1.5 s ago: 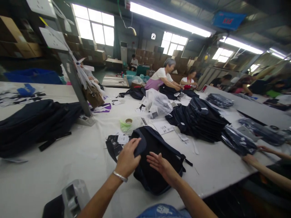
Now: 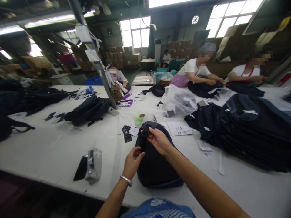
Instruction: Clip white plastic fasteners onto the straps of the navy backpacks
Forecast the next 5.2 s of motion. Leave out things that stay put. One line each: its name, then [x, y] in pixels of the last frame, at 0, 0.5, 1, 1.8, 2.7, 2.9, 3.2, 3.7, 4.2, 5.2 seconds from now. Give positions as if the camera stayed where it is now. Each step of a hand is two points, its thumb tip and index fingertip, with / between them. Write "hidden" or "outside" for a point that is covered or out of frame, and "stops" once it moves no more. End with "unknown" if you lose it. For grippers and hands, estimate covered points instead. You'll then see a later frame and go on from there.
navy backpack: [158, 159] [149, 156] [150, 156] [147, 155] [156, 152] [156, 152] [153, 150] [151, 150] [154, 151] [162, 156]
left hand: [143, 151]/[141, 148] [136, 150]/[135, 150] [138, 157]/[138, 157] unknown
right hand: [149, 128]/[148, 128] [139, 124]/[138, 126] [137, 125]/[137, 127] [143, 131]/[142, 132] [140, 169]/[142, 162] [139, 169]/[142, 163] [142, 170]/[143, 167] [140, 168]/[140, 166] [141, 166]/[140, 167] [148, 174]/[147, 172]

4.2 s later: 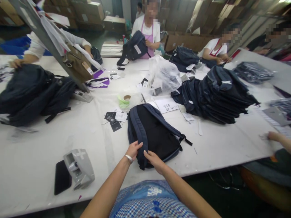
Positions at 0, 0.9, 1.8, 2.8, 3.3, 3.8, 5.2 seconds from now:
navy backpack: [152, 133] [160, 135] [156, 142] [160, 139] [161, 140] [160, 140] [158, 142]
white plastic fastener: hidden hidden [198, 126] [167, 145] [160, 165] hidden [143, 160]
left hand: [145, 143]/[145, 142] [151, 145]/[148, 143] [153, 155]/[150, 153] [156, 154]/[152, 151] [151, 156]/[149, 154] [150, 157]/[144, 154] [146, 160]/[141, 158]
right hand: [144, 153]/[141, 153] [153, 158]/[149, 155] [197, 129]/[197, 129] [172, 145]/[168, 142] [164, 164]/[163, 165] [149, 160]/[148, 161] [146, 158]/[145, 159]

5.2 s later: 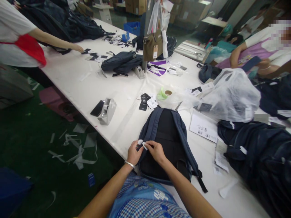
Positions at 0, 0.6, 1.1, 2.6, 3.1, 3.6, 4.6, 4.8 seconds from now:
white plastic fastener: [142, 144] [144, 144] [144, 144] [147, 146] [149, 148] stops
left hand: [143, 146]/[142, 141] [142, 146]/[143, 142] [142, 143]/[142, 141] [143, 142]/[143, 140] [150, 151]/[149, 143] [151, 146]/[149, 149] [148, 147]/[147, 143] [150, 153]/[147, 149]
right hand: [145, 144]/[144, 145] [144, 143]/[144, 145] [143, 143]/[146, 140] [147, 151]/[151, 148] [150, 152]/[152, 146] [150, 155]/[151, 147] [152, 151]/[152, 144] [152, 151]/[150, 146]

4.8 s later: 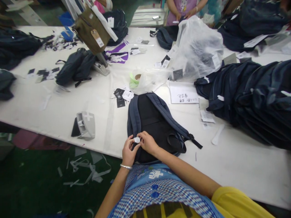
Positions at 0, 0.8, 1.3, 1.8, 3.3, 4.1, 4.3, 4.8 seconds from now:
navy backpack: [154, 126] [153, 127] [154, 127] [153, 127] hidden [157, 138] [155, 135] [168, 142]
white plastic fastener: [137, 140] [134, 141] [135, 143] [133, 143] hidden [169, 180] stops
left hand: [139, 145]/[136, 142] [135, 143]/[135, 142] [132, 141]/[134, 138] [136, 140]/[135, 141] unknown

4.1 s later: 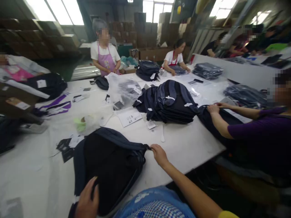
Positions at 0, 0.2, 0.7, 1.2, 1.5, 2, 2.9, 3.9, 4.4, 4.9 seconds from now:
navy backpack: [109, 168] [111, 167] [106, 167] [108, 176] [106, 178] [99, 175] [96, 172] [97, 171] [98, 170] [98, 173]
left hand: [99, 188]/[98, 176] [132, 178]/[132, 164] [125, 183]/[124, 176] [104, 157]/[100, 156] [95, 156]/[91, 153] [99, 151]/[96, 150] [122, 156]/[119, 154] [115, 153]/[116, 153] [118, 156]/[116, 153] [117, 156]/[117, 154]
right hand: [152, 149]/[149, 147] [148, 147]/[144, 144] [132, 152]/[131, 156] [92, 143]/[94, 147] [81, 134]/[87, 138] [72, 125]/[77, 127] [85, 136]/[89, 136] [116, 149]/[117, 153] [127, 164]/[126, 162] [120, 162]/[121, 163]

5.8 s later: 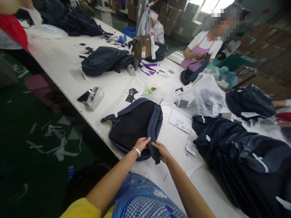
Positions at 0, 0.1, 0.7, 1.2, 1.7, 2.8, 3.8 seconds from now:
white plastic fastener: [193, 169] [193, 169] [193, 169] [198, 171] [189, 169] [194, 177] [194, 177]
left hand: [152, 137]/[152, 140] [153, 137]/[152, 139] [151, 140]/[149, 138] [145, 145]/[144, 141] [146, 145]/[146, 141] [150, 143]/[149, 141] [150, 144]/[148, 140]
right hand: [152, 143]/[150, 142] [151, 144]/[150, 144] [150, 154]/[148, 154] [197, 170]/[195, 168] [194, 175]/[192, 172] [173, 162]/[169, 158] [150, 150]/[148, 150]

